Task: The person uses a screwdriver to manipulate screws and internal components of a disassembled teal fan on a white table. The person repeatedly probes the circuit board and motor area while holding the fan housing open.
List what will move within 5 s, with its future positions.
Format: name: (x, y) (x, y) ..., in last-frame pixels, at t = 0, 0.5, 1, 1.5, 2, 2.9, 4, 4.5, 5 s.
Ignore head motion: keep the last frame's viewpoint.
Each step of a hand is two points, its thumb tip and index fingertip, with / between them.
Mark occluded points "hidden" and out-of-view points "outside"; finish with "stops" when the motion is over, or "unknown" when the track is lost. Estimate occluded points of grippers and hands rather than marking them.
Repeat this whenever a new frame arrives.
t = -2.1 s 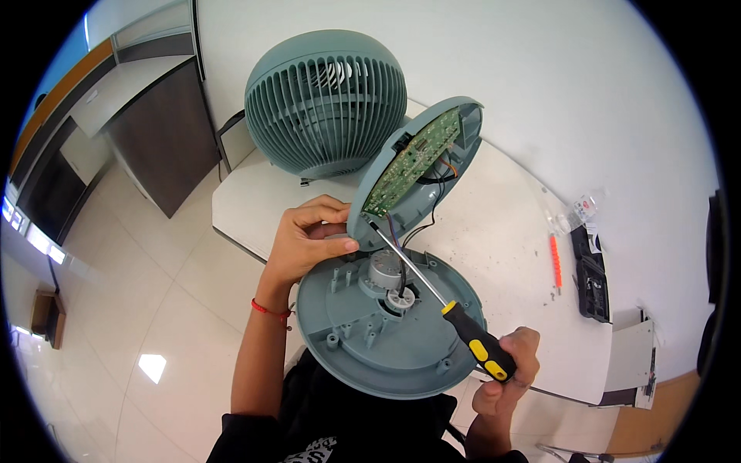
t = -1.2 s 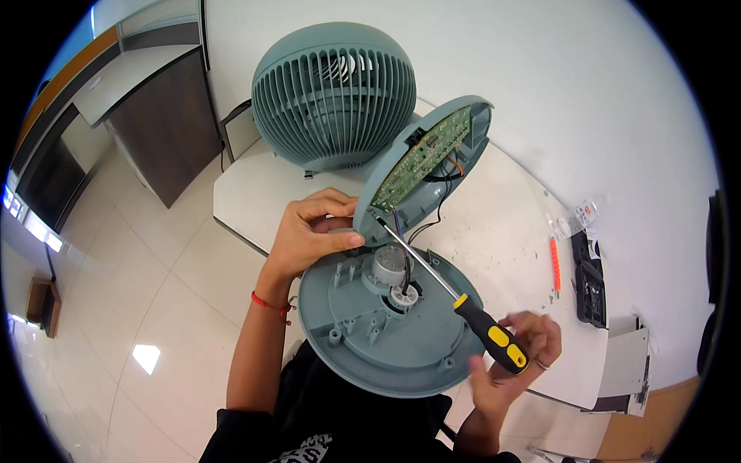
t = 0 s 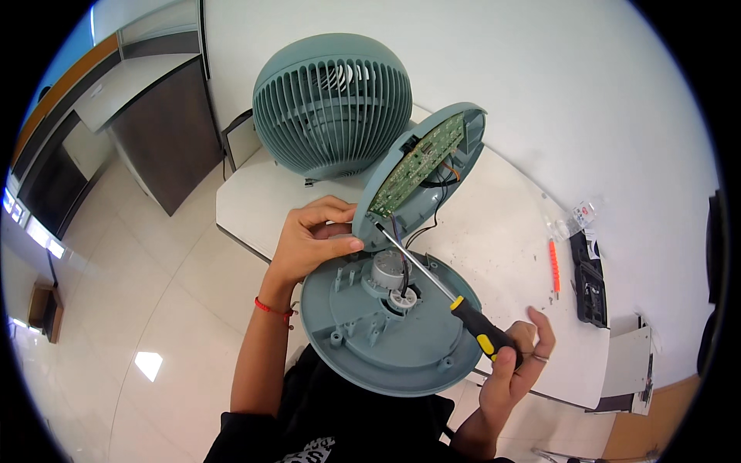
right hand: (493, 351)/(537, 311) (498, 356)/(541, 319) (510, 363)/(544, 317) (508, 351)/(556, 315) (496, 356)/(545, 318) (495, 358)/(563, 312) (490, 359)/(578, 325) (490, 364)/(549, 323) (482, 362)/(512, 339)

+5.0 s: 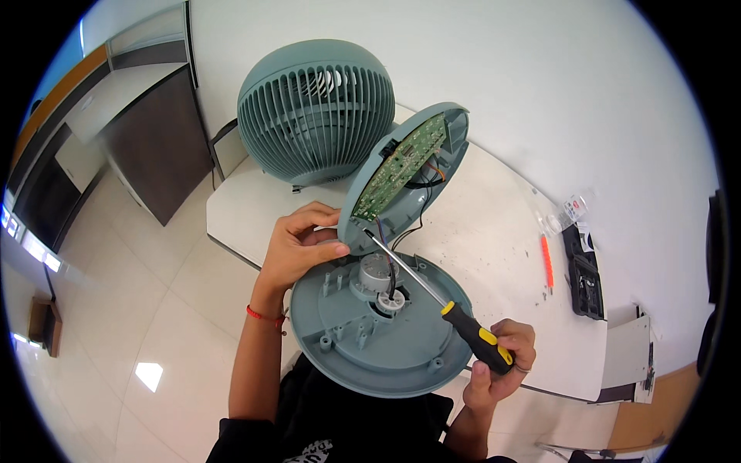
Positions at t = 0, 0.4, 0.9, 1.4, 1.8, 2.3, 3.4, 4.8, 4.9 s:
right hand: (474, 362)/(503, 338) (476, 365)/(499, 343) (471, 363)/(494, 342) (468, 366)/(493, 346) (473, 368)/(496, 348) (469, 366)/(494, 344) stops

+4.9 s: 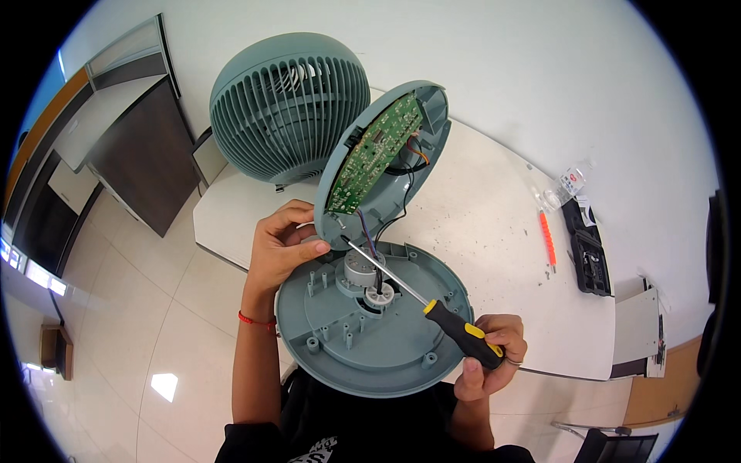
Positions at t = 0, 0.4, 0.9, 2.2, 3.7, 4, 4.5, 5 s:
black and yellow screwdriver: (433, 309) (437, 309) (438, 307) (436, 306) (454, 348) (457, 355) (459, 368) (462, 381)
small silver screw: (340, 223) (340, 223) (340, 223) hidden (335, 309) (325, 311) (322, 328) (323, 342)
right hand: (464, 361)/(489, 335) (466, 361)/(493, 338) (468, 358)/(494, 336) (470, 359)/(493, 335) (534, 375)/(524, 349) (538, 381)/(528, 358) (542, 386)/(531, 363) (538, 405)/(539, 383)

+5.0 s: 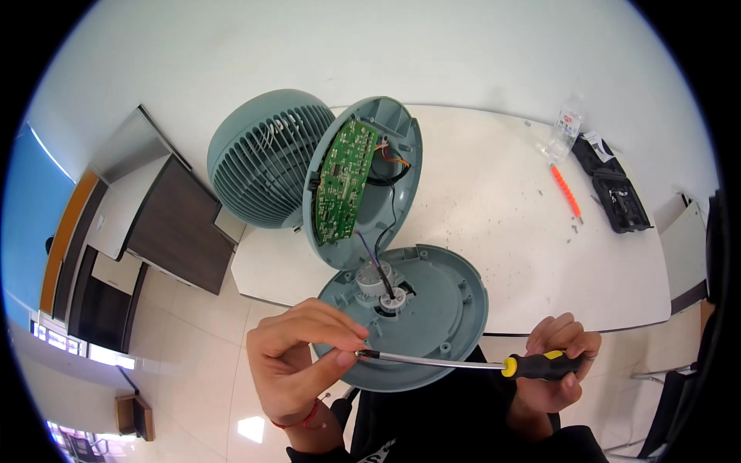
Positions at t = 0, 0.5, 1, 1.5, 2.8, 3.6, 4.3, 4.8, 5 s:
black and yellow screwdriver: (486, 366) (493, 368) (495, 360) (486, 375) (506, 369) (498, 366) (493, 371) (473, 366) (465, 367)
small silver screw: (358, 353) (369, 355) (377, 349) (395, 361) (388, 372) (380, 372) (376, 375) (346, 360) (333, 353)
left hand: (349, 358)/(352, 343) (361, 358)/(348, 330) (364, 356)/(357, 337) (371, 369)/(381, 338) (369, 374)/(383, 349) (370, 378)/(376, 353) (367, 377)/(368, 368) (343, 363)/(350, 352) (333, 360)/(331, 331)
right hand: (568, 378)/(570, 353) (577, 378)/(577, 356) (579, 370)/(579, 348) (568, 387)/(572, 365) (588, 362)/(581, 341) (584, 353)/(576, 335) (580, 361)/(576, 341) (556, 370)/(552, 345) (555, 365)/(539, 344)

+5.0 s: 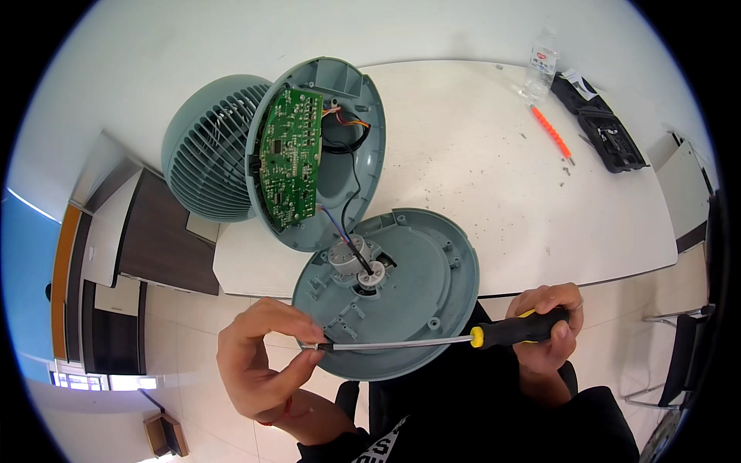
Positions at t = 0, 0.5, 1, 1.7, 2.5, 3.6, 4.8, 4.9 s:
black and yellow screwdriver: (463, 339) (498, 219) (456, 218) (449, 214) (445, 226) (446, 233) stops
small silver screw: (313, 346) (403, 158) hidden hidden hidden hidden hidden hidden
left hand: (316, 352)/(304, 323) (290, 249)/(270, 229) (308, 250)/(278, 209) (309, 257)/(292, 218) (277, 260)/(272, 216) (274, 259)/(268, 229) stops
right hand: (563, 330)/(543, 306) (560, 265)/(557, 241) (518, 240)/(514, 222) (508, 225)/(498, 217) (505, 232)/(496, 225) (503, 242)/(496, 235) (509, 243)/(476, 233) (508, 242)/(475, 233)

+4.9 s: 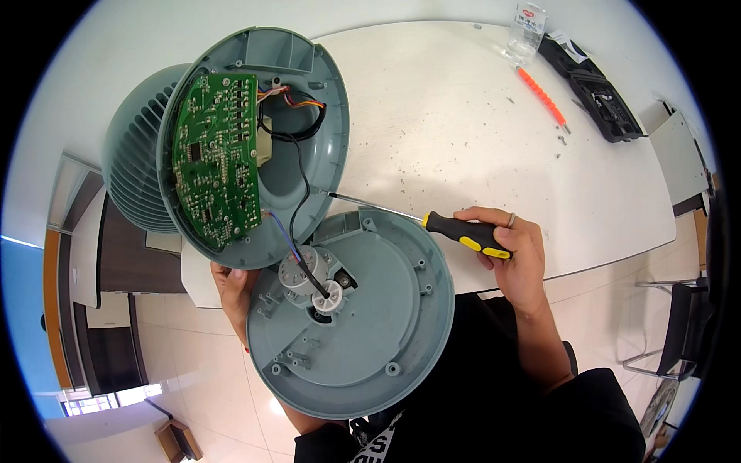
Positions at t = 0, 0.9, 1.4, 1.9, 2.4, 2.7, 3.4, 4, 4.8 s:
black and yellow screwdriver: (427, 220) (430, 219) (428, 219) (430, 215) (429, 209) (430, 205) (436, 205) (441, 206) (435, 211)
disassembled teal fan: (247, 157) (252, 154) (251, 155) (256, 153) (257, 155) (261, 158) (271, 154) (273, 156) hidden
left hand: (238, 268)/(230, 232) (239, 266)/(235, 232) (244, 268)/(238, 228) (255, 267)/(245, 220) (269, 270)/(260, 215) (274, 272)/(265, 214) (282, 269)/(269, 209) (282, 268)/(268, 205) unknown
right hand: (503, 231)/(462, 219) (502, 229)/(462, 218) (500, 227)/(460, 219) (499, 224)/(462, 217) (504, 229)/(502, 192) (505, 209)/(500, 190) (506, 212)/(519, 167) (501, 221)/(502, 189) (494, 223)/(497, 191)

